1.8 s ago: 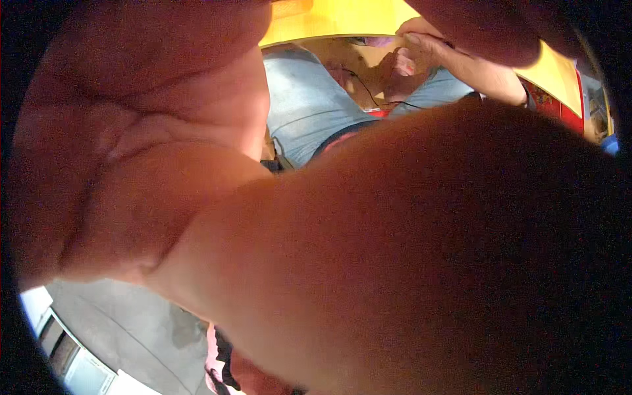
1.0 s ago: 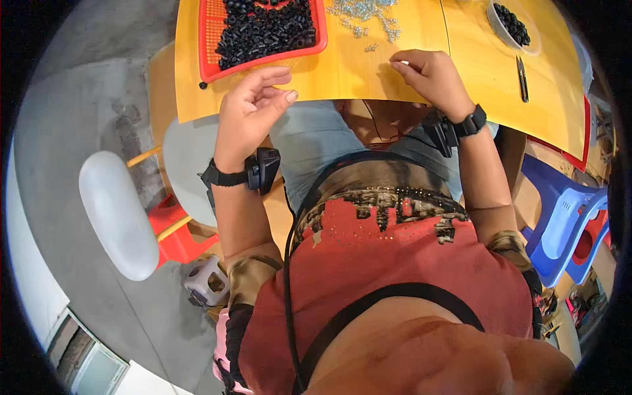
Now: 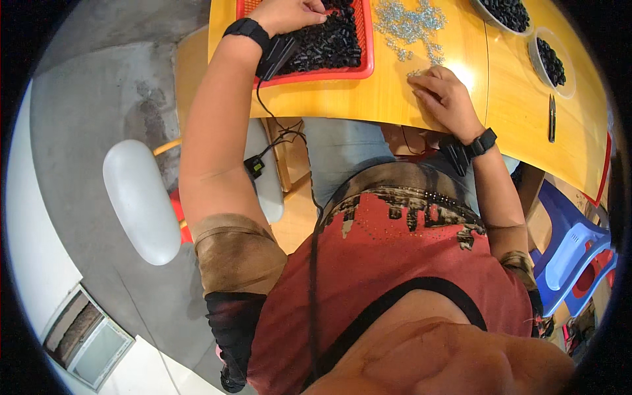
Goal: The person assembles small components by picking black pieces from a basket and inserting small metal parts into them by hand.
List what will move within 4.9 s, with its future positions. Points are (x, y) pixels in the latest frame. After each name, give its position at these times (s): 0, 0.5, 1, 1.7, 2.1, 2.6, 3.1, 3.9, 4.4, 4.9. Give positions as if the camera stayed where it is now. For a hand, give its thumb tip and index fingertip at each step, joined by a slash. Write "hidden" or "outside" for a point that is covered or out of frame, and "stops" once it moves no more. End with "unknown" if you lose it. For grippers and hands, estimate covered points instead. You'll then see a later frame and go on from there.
round black plastic shell: hidden hidden hidden (288, 25) (389, 121) (420, 81) (420, 86) (423, 85) (417, 83) (419, 81)
left hand: (322, 21)/(315, 12) (334, 34)/(329, 22) (327, 18)/(320, 15) (288, 24)/(282, 18) (384, 125)/(392, 115) (415, 86)/(419, 76) (414, 87)/(419, 79) (417, 86)/(423, 79) (411, 83)/(416, 76) (413, 82)/(418, 75)
right hand: (421, 92)/(415, 80) (426, 97)/(418, 88) (426, 97)/(419, 91) (417, 92)/(411, 84) (429, 85)/(424, 78) (445, 81)/(445, 73) (448, 83)/(447, 73) (446, 82)/(449, 81) (460, 92)/(462, 90) (453, 88)/(455, 84)

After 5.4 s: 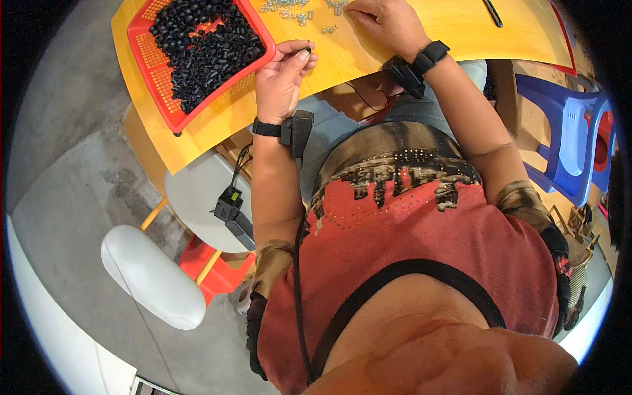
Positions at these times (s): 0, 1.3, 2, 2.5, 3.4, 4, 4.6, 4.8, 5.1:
pile of small metal springs: (291, 5) (291, 5) (291, 5) (291, 5) (291, 5) (291, 5) outside outside outside
left hand: (301, 55)/(303, 44) (305, 52)/(306, 41) (312, 49)/(315, 39) (310, 52)/(313, 40) (297, 51)/(298, 40) (303, 58)/(305, 46) (308, 61)/(311, 48) stops
right hand: (349, 16)/(351, 12) (334, 29)/(336, 26) (318, 15)/(321, 11) (320, 13)/(322, 9) (370, 19)/(369, 13) (339, 39)/outside (333, 16)/outside (345, 30)/outside (355, 24)/outside

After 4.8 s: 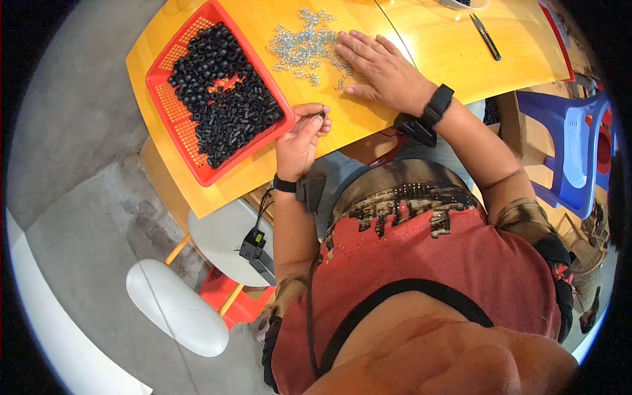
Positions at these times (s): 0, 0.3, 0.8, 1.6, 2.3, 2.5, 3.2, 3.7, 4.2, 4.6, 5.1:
round black plastic shell: (321, 115) (322, 116) (324, 112) (324, 111) (323, 113) (323, 113) (320, 112) (305, 107) (308, 115) (319, 116) (321, 111)
small metal spring: hidden hidden hidden hidden hidden hidden (338, 22) (380, 78) (338, 106) stops
left hand: (314, 120)/(317, 106) (315, 122)/(317, 108) (315, 117)/(318, 105) (316, 116)/(318, 104) (316, 118)/(318, 105) (315, 118)/(318, 105) (313, 117)/(316, 103) (298, 112)/(300, 102) (299, 122)/(300, 107) (306, 124)/(309, 107) (318, 119)/(310, 100)
right hand: (346, 85)/(338, 43) (354, 78)/(350, 37) (354, 38)/(349, 32) (345, 33)/(346, 32) (341, 29)/(342, 29) (349, 32)/(349, 31) (344, 23)/(345, 22) (383, 80)/(380, 78) (347, 113)/(342, 106) stops

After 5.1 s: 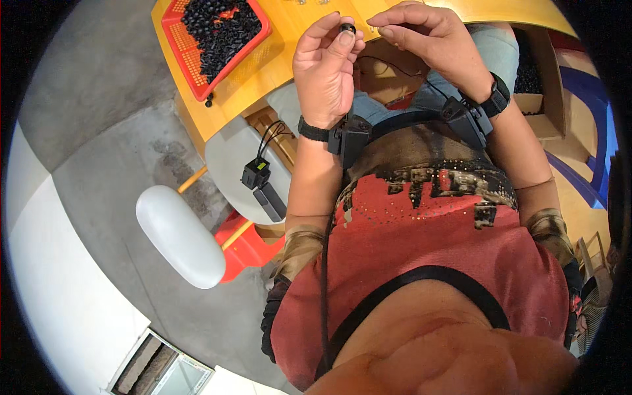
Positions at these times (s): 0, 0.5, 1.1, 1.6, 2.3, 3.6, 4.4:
round black plastic shell: (348, 29) (345, 30) (354, 31) (344, 28) (338, 27) (329, 15) (328, 21)
small metal spring: (374, 28) (361, 27) (361, 28) (348, 28) hidden (331, 15) (331, 20)
left hand: (343, 37)/(335, 16) (346, 41)/(334, 21) (346, 37)/(339, 22) (334, 36)/(336, 18) (328, 34)/(332, 16) (315, 20)/(318, 7) (314, 27)/(316, 13)
right hand: (384, 32)/(372, 28) (369, 30)/(361, 29) (366, 30)/(359, 22) (356, 29)/(343, 14) (354, 33)/(342, 20) unknown

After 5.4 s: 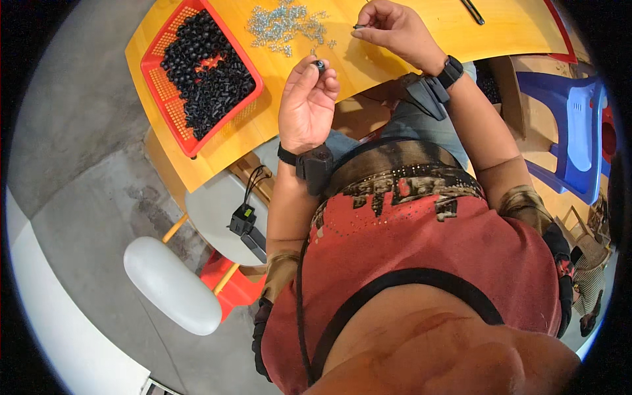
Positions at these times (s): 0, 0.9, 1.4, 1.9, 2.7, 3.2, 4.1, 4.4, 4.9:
round black plastic shell: (319, 65) (305, 86) (298, 89) (294, 115) (251, 125) (249, 120) (293, 83) (304, 81) (306, 81)
small metal spring: (321, 65) (306, 86) (300, 89) (295, 113) (253, 123) (251, 118) (295, 82) (306, 80) (308, 81)
small black plastic plunger: (359, 27) (337, 9) hidden hidden hidden hidden hidden hidden hidden
small black plastic plunger: hidden hidden hidden hidden hidden hidden (306, 73) (323, 61) (327, 63)
left hand: (306, 72)/(308, 60) (296, 91)/(297, 78) (288, 95)/(290, 83) (288, 121)/(287, 106) (246, 134)/(243, 119) (244, 130)/(242, 113) (284, 89)/(283, 77) (294, 87)/(294, 74) (296, 86)/(297, 74)
right hand: (354, 33)/(359, 28) (339, 11)/(346, 3) outside (279, 47)/(276, 41) (239, 49)/(234, 44) (230, 53)/(227, 50) (309, 76)/(299, 73) (325, 61)/(313, 59) (328, 66)/(314, 61)

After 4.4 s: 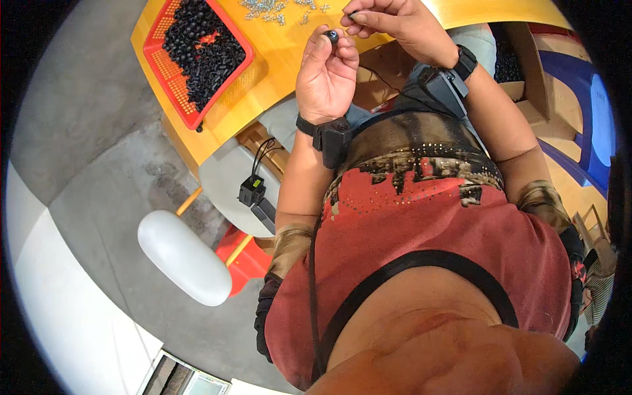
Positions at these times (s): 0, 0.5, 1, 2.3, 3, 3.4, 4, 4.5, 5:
small black plastic plunger: (353, 16) (358, 18) (356, 23) (353, 27) (353, 32) (357, 33) (356, 40) (355, 43) (352, 47)
left hand: (318, 42)/(318, 28) (321, 42)/(321, 28) (328, 37)/(329, 24) (327, 41)/(326, 25) (336, 42)/(332, 26) (338, 44)/(330, 30) (335, 48)/(328, 32) (340, 49)/(327, 31) (334, 48)/(328, 33)
right hand: (356, 15)/(341, 13) (359, 22)/(342, 15) (365, 27)/(351, 21) (360, 32)/(349, 24) (360, 37)/(352, 29) (371, 42)/(360, 35) (370, 50)/(358, 38) (367, 53)/(359, 43) (360, 55)/(357, 48)

